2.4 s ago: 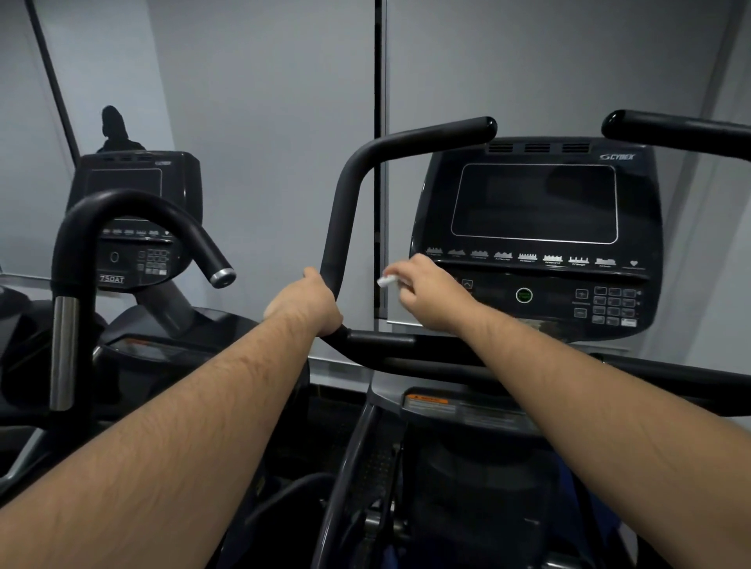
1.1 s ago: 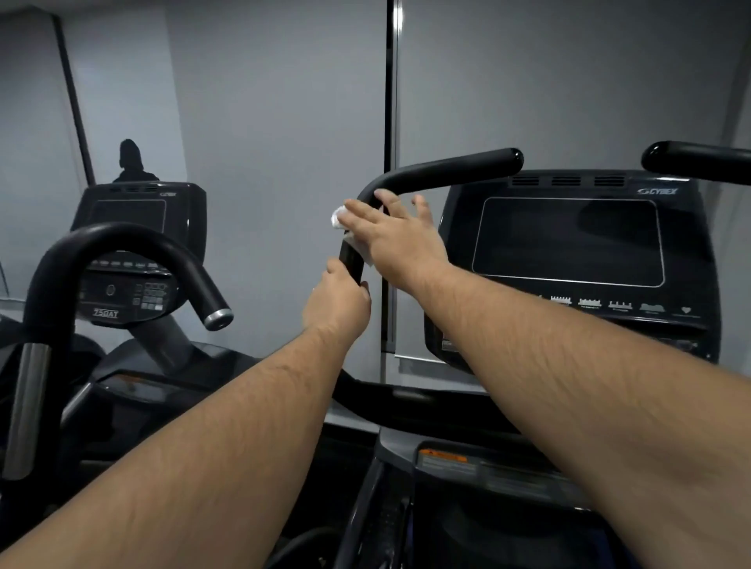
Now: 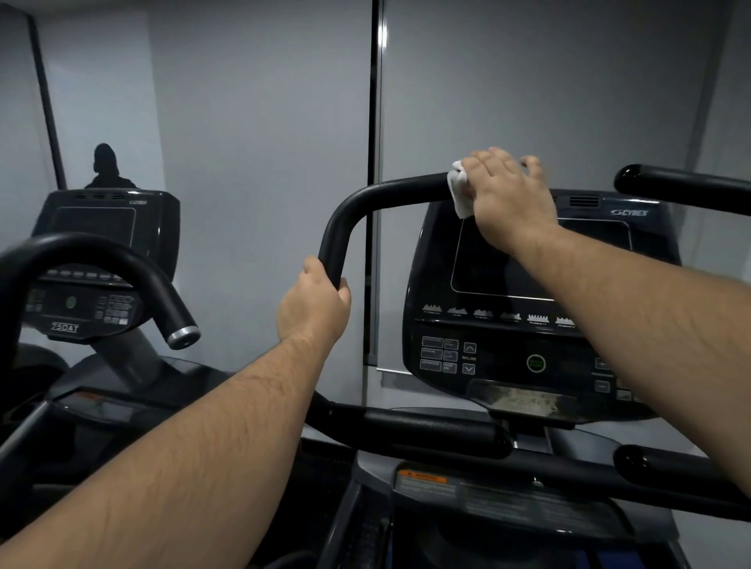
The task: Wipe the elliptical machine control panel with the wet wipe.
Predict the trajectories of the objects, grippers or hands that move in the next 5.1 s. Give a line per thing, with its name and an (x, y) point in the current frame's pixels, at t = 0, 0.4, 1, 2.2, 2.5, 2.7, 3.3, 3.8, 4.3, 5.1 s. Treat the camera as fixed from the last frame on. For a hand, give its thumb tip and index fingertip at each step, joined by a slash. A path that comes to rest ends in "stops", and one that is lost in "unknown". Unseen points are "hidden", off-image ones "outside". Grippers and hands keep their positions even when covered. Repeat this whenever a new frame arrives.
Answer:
white wet wipe: (460, 190) (424, 185) (356, 215) (368, 201) (435, 189) (465, 182) (597, 207) (631, 178) (688, 183) (693, 180)
left hand: (339, 276)/(319, 279) (339, 276)/(320, 278) (338, 276)/(320, 280) (338, 277)/(319, 279) (338, 276)/(318, 278) (338, 277)/(317, 277) (490, 256)/(480, 233) (610, 225)/(615, 178) (634, 206)/(642, 159) (632, 195)/(642, 162)
right hand: (482, 186)/(469, 166) (437, 174)/(446, 176) (382, 211)/(352, 181) (379, 198)/(363, 185) (458, 194)/(442, 156) (492, 191)/(478, 148) (602, 199)/(595, 220) (654, 181)/(647, 164) (716, 193)/(704, 181) (643, 225)/(647, 157)

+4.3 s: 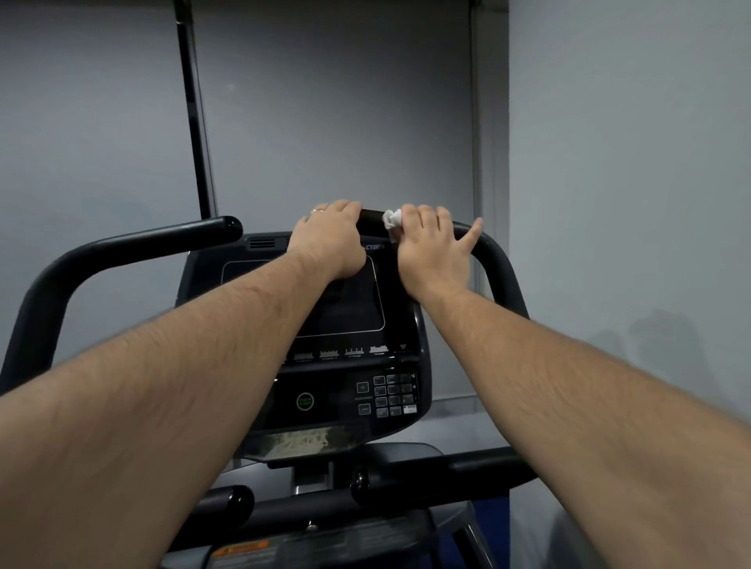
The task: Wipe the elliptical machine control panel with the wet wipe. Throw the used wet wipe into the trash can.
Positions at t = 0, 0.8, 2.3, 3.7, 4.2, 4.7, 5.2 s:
white wet wipe: (393, 222) (406, 217) (358, 221) (491, 268) (436, 374) (406, 456) outside
left hand: (351, 245)/(356, 204) (343, 236)/(357, 206) (321, 248)/(354, 217) (341, 246)/(355, 203) (352, 360)/(371, 322) (371, 488)/(377, 461) outside
right hand: (410, 229)/(405, 219) (383, 256)/(369, 200) (367, 214)/(358, 204) (494, 298)/(521, 260) (454, 392)/(449, 362) (426, 499)/(420, 455) outside

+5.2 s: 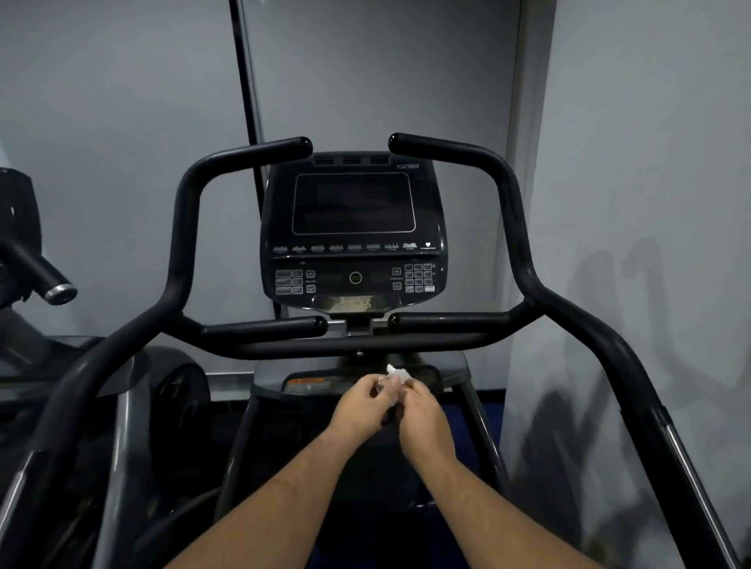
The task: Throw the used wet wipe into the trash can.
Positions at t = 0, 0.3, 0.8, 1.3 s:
white wet wipe: (395, 377) (364, 460) outside outside
left hand: (397, 379)/(396, 385) (357, 474)/(365, 474) outside outside
right hand: (391, 391)/(375, 401) (373, 493)/(372, 449) outside outside

